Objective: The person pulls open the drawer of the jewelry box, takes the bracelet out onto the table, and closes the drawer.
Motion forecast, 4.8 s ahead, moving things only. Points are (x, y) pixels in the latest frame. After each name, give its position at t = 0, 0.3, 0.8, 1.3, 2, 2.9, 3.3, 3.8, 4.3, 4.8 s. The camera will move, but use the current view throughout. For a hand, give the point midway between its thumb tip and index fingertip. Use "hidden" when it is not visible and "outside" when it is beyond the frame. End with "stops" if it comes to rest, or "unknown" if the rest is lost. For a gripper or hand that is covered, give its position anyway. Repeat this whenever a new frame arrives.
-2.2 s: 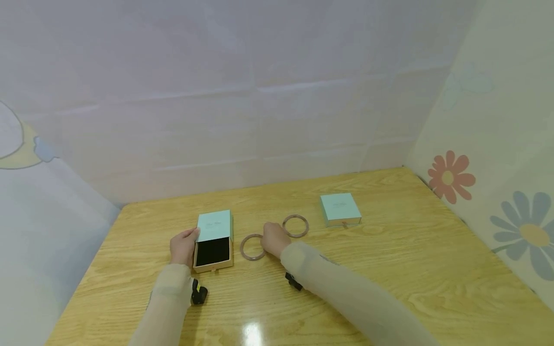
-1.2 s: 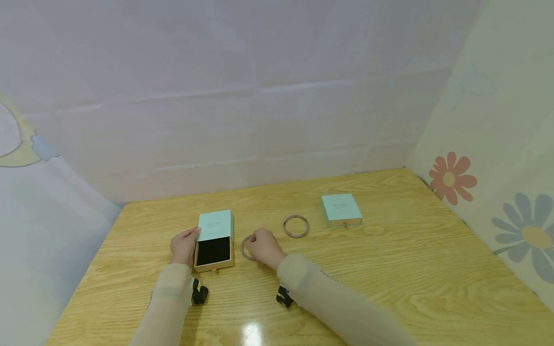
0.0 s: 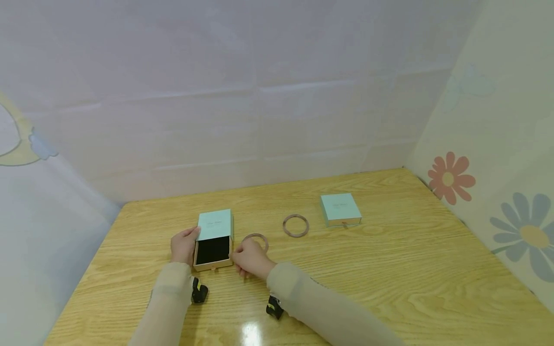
right hand: (237, 262) (235, 264) (230, 273) (221, 279) (218, 278) (216, 277) (216, 276) (216, 274) stops

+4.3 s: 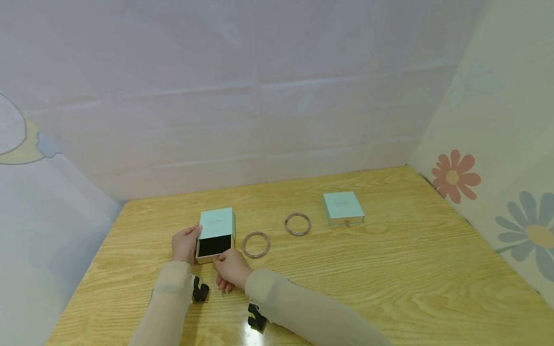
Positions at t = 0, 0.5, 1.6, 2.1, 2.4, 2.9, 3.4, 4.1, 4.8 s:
right hand: (217, 271) (217, 269) (216, 267) (216, 265) (215, 264) (215, 262) stops

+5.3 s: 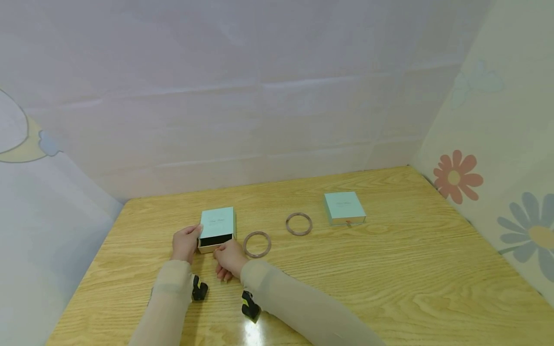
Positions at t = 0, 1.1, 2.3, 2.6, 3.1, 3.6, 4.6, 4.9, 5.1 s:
right hand: (216, 257) (216, 256) (216, 254) (216, 252) (217, 253) (217, 249) stops

